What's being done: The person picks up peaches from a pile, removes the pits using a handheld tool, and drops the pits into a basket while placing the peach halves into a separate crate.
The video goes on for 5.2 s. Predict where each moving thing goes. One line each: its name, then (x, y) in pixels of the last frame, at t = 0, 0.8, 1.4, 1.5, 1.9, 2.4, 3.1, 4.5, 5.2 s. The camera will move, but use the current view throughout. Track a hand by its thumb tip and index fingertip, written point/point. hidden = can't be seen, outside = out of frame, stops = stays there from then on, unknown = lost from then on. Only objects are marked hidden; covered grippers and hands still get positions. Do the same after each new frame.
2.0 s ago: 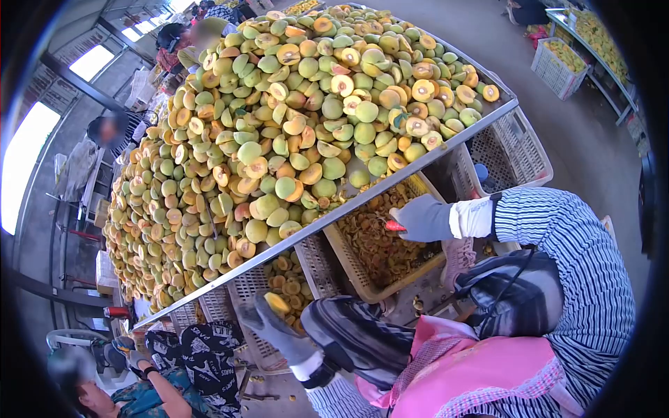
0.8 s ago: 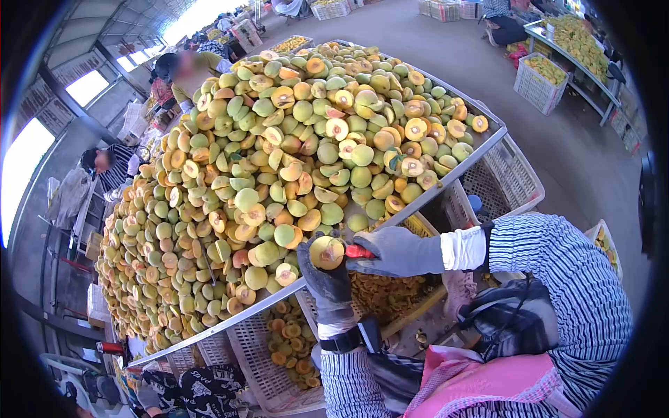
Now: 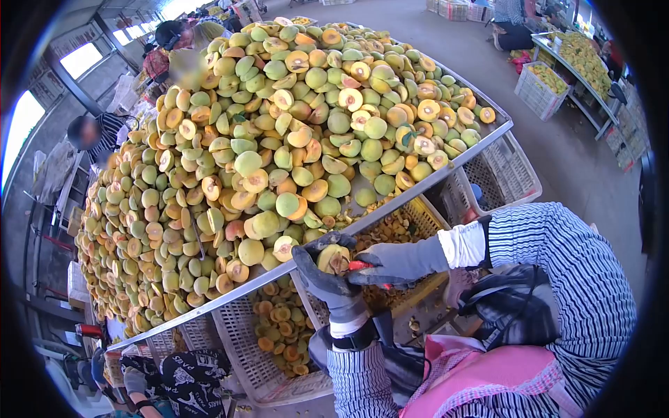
red-handled pitting tool: (358, 265) (386, 255) (406, 231) (414, 241) (423, 272) (411, 263) (419, 249) (360, 237) (360, 258)
yellow-green peach half: (332, 259) (369, 253) (406, 260) (410, 272) (402, 279) (411, 280) (290, 314) hidden hidden
yellow-green peach half: (284, 249) (284, 249) (284, 249) (284, 249) (284, 249) (284, 249) (284, 249) (334, 232) (336, 254)
left hand: (296, 258)/(319, 242) (333, 235)/(364, 236) (415, 256)/(396, 239) (415, 267)/(396, 250) (387, 275)/(393, 261) (410, 273)/(402, 265) (274, 310)/(250, 303) (323, 233)/(326, 217) (331, 244)/(316, 233)
right hand: (351, 281)/(373, 284) (387, 271)/(403, 261) (409, 255)/(416, 250) (417, 262)/(425, 258) (437, 280)/(429, 265) (426, 261)/(419, 249) (429, 256)/(425, 242) (356, 252)/(365, 232) (353, 271)/(373, 278)

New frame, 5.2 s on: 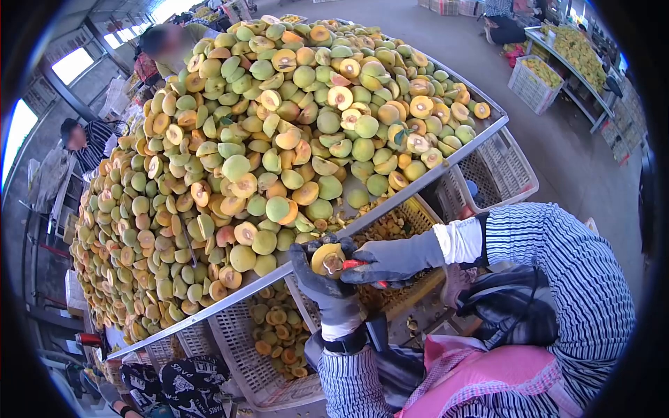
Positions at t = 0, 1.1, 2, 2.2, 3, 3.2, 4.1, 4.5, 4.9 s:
red-handled pitting tool: (352, 264) (409, 253) (389, 254) (395, 255) (394, 252) (396, 253) (408, 252) (355, 244) (362, 250)
yellow-green peach half: (328, 260) (368, 263) (386, 263) (380, 269) (392, 274) (386, 282) hidden hidden hidden
large yellow peach half: (243, 258) (243, 258) (243, 258) (243, 258) (243, 258) (243, 258) (245, 259) (315, 249) (334, 251)
left hand: (322, 252)/(306, 239) (323, 266)/(339, 246) (355, 265)/(368, 245) (376, 264)/(361, 253) (362, 270)/(374, 257) (371, 274)/(370, 264) (256, 259)/(226, 248) (325, 246)/(288, 238) (342, 241)/(324, 232)
right hand: (345, 279)/(367, 284) (416, 265)/(422, 244) (395, 279)/(393, 269) (406, 268)/(395, 250) (411, 246)/(403, 238) (411, 250)/(405, 242) (416, 265)/(412, 247) (356, 262)/(364, 236) (359, 266)/(367, 251)

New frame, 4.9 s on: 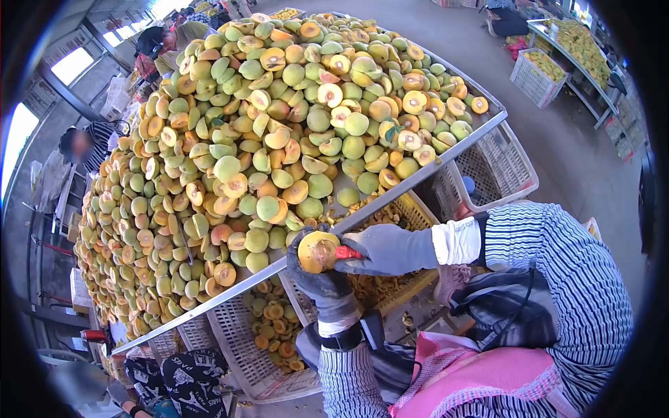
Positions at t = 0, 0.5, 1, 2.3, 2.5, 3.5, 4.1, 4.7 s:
red-handled pitting tool: (346, 252) (364, 271) (361, 273) (276, 212) (256, 213) (296, 294) (345, 300) (340, 246)
large yellow peach half: (318, 252) (332, 255) (332, 254) hidden hidden hidden hidden hidden
green peach half: (268, 207) (268, 207) (268, 207) (268, 207) (270, 216) (290, 276) (328, 271) (318, 257)
left hand: (326, 243)/(309, 233) (332, 248)/(318, 238) (319, 251)/(319, 237) (236, 317)/(222, 303) (242, 279)/(238, 264) (248, 287)/(262, 273) (296, 256)/(313, 265) (281, 256)/(301, 244)
right hand: (341, 268)/(352, 252) (349, 270)/(379, 284) (351, 281)/(374, 282) (289, 224)/(276, 200) (270, 227)/(261, 200) (287, 311)/(307, 294) (327, 290)/(347, 316) (343, 261)/(348, 236)

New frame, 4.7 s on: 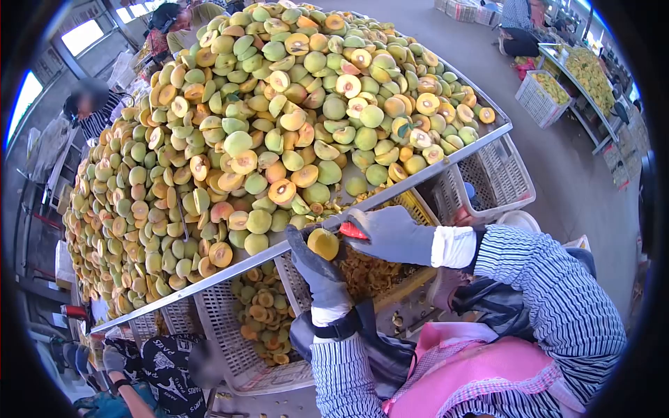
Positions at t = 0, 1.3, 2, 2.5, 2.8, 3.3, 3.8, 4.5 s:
red-handled pitting tool: (350, 230) (316, 246) (337, 267) (363, 272) (366, 275) (351, 236) (362, 233) (306, 179)
orange peach half: (281, 191) (292, 241) (313, 254) (332, 255) (328, 251) (323, 247) (286, 269) hidden
small green peach half: (316, 193) (316, 193) (316, 193) (316, 193) (316, 193) (316, 193) (316, 193) (291, 196)
left hand: (289, 235)/(310, 226) (289, 240)/(273, 228) (283, 250)/(282, 228) (312, 233)/(329, 235) (291, 235)/(317, 225) (279, 237)/(305, 226) (254, 260)/(253, 249) (264, 242)/(258, 225)
right hand: (352, 245)/(358, 221) (308, 265)/(321, 240) (322, 273)/(352, 280) (350, 262)/(358, 289) (347, 267)/(363, 289) (353, 249)/(360, 227) (362, 244)/(362, 221) (294, 202)/(303, 197)

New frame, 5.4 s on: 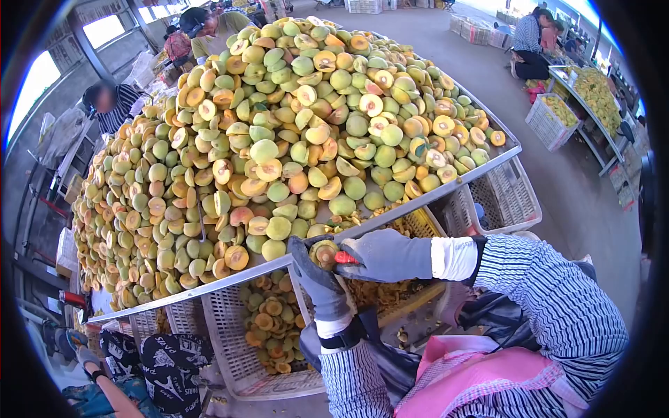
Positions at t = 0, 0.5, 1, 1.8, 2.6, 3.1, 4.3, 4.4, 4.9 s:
red-handled pitting tool: (344, 257) (363, 272) (376, 281) (382, 279) (397, 253) (365, 243) (327, 217) (340, 219) (341, 256)
small green peach half: (324, 254) (333, 263) (341, 260) (349, 261) (344, 257) (346, 258) hidden hidden hidden
yellow-orange peach half: (329, 188) (329, 188) (329, 188) (329, 188) (329, 188) (329, 188) (311, 229) (310, 240) (320, 249)
left hand: (321, 244)/(307, 235) (310, 246)/(318, 229) (348, 252)/(308, 235) (354, 251)/(323, 224) (299, 242)/(336, 240) (306, 244)/(330, 234) (310, 237)/(300, 224) (317, 237)/(297, 226) (324, 255)/(304, 241)
right hand: (339, 272)/(350, 254) (348, 273)/(374, 286) (360, 265)/(373, 295) (363, 269)/(377, 296) (394, 265)/(397, 246) (370, 253)/(373, 233) (323, 231)/(327, 203) (329, 243)/(332, 218) (333, 270)/(348, 260)

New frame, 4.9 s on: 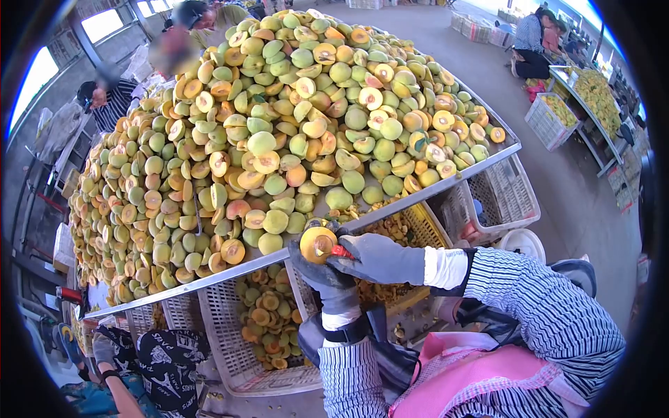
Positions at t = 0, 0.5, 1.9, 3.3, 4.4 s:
red-handled pitting tool: (339, 251) (377, 264) (437, 221) (355, 169) (356, 259)
yellow-orange peach half: (318, 243) (339, 242) (414, 252) hidden hidden
green-skinned peach half: (352, 182) (352, 182) hidden hidden (330, 258)
left hand: (322, 249)/(301, 235) (328, 238)/(332, 227) (424, 261)/(387, 233) (288, 270)/(288, 253) (319, 251)/(323, 237)
right hand: (331, 264)/(346, 255) (359, 256)/(384, 271) (441, 249)/(434, 240) (348, 187)/(358, 169) (350, 274)/(370, 276)

